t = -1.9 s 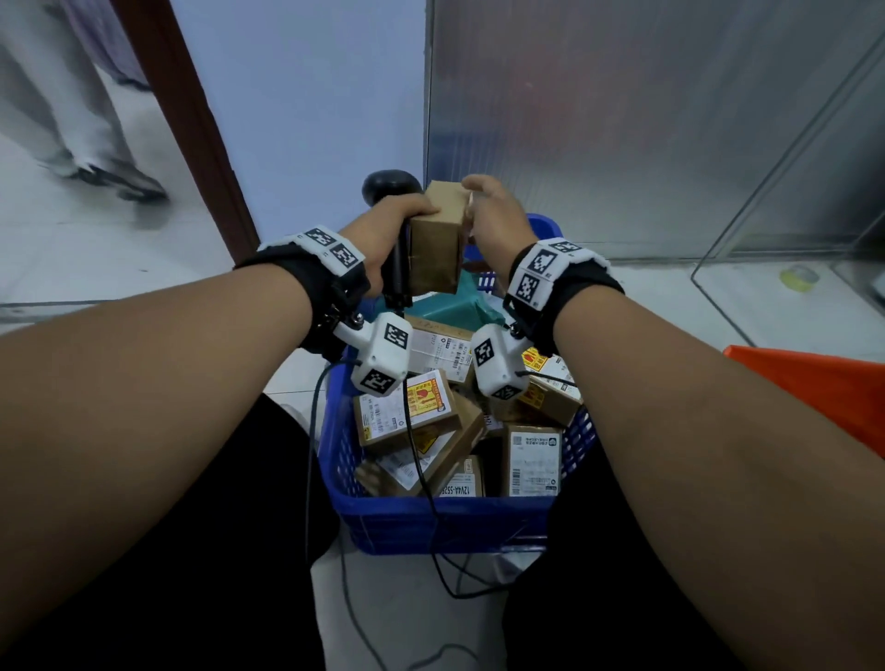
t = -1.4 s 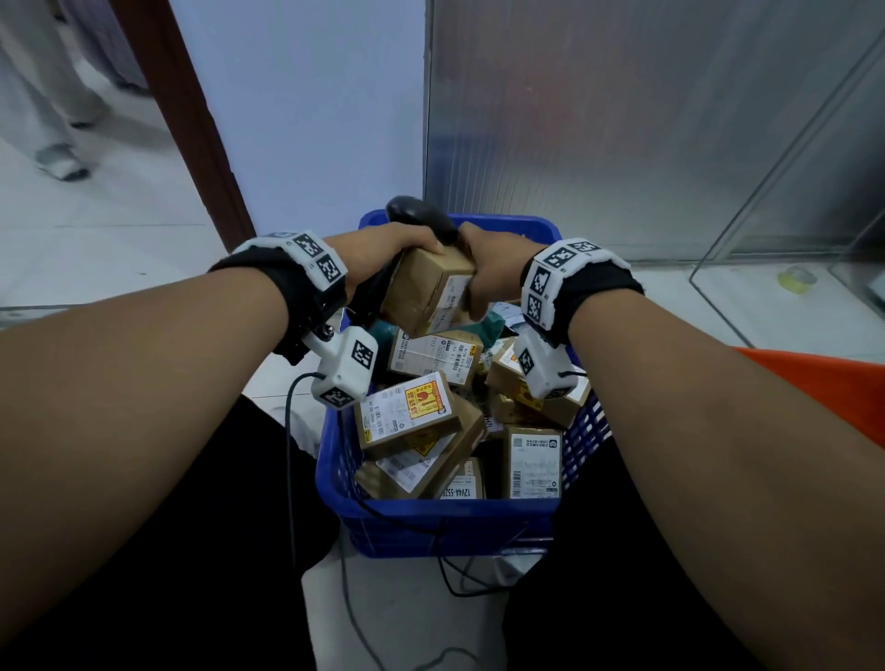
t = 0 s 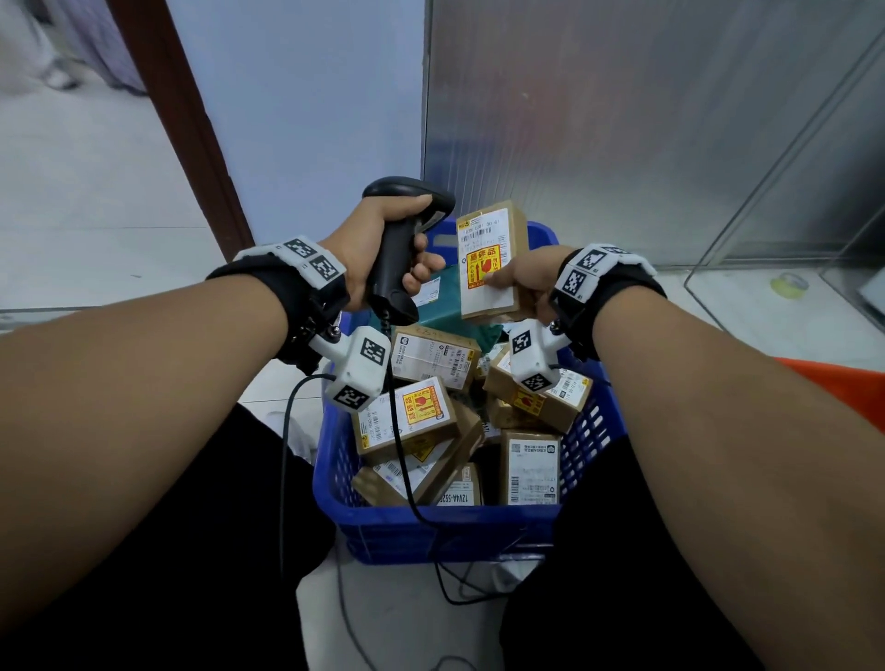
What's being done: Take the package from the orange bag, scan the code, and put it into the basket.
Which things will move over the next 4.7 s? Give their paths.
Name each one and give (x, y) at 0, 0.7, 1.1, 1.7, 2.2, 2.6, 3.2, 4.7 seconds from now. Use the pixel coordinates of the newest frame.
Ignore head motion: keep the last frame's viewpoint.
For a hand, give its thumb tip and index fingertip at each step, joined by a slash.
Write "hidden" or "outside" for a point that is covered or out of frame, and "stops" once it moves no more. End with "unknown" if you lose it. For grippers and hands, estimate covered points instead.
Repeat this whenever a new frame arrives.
black handheld barcode scanner: (400, 235) (445, 228) (818, 340) (789, 582) (855, 484) (640, 219) (372, 222) (394, 231)
small cardboard box with label and yellow sticker: (491, 260) (452, 379) stops
cardboard box with two yellow stickers: hidden hidden hidden outside (849, 570) (693, 313) (452, 251) (546, 256)
left hand: (429, 204)/(420, 246) (487, 206)/(478, 245) (883, 357)/(831, 368) (828, 621)/(809, 621) outside/(882, 529) (685, 262)/(648, 276) (408, 216)/(394, 239) (430, 199)/(415, 242)
right hand: (478, 286)/(496, 281) (500, 256)/(520, 258) (871, 510)/(880, 542) outside (851, 561)/outside (690, 322)/(730, 294) (440, 232)/(454, 250) (566, 228)/(546, 244)

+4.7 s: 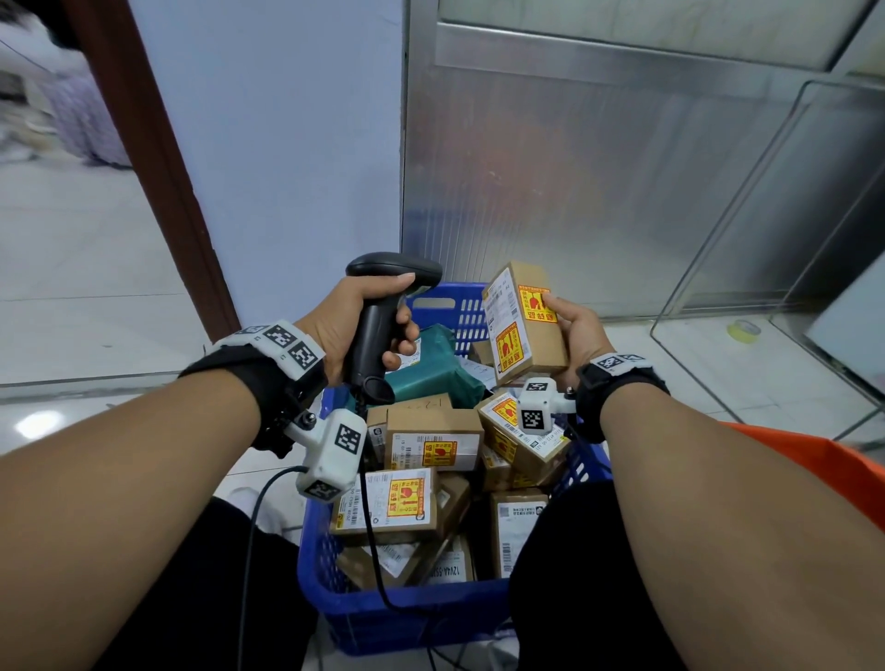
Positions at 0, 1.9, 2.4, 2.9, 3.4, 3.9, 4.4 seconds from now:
black handheld barcode scanner: (382, 311) (712, 571) (850, 431) (549, 248) (382, 317) (440, 292) (458, 302)
cardboard box with two yellow stickers: (523, 321) hidden hidden (508, 375) stops
small cardboard box with label and yellow sticker: hidden hidden (777, 506) (569, 321) (455, 292) (492, 274) (517, 280)
left hand: (415, 281)/(402, 321) (713, 606)/(702, 605) (866, 483)/(847, 485) (588, 286)/(565, 303) (416, 300)/(406, 325) (465, 258)/(467, 299) (486, 269)/(485, 310)

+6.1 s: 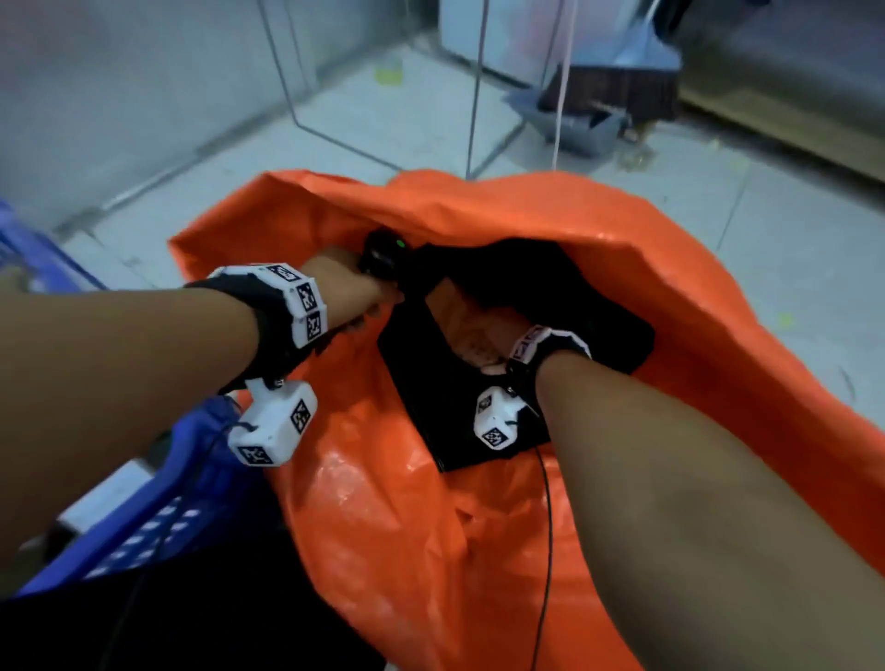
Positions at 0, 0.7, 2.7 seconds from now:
black handheld barcode scanner: (380, 263) hidden outside
long cardboard box with yellow stickers: (463, 321) outside outside
right hand: (465, 325)/(473, 327) outside outside

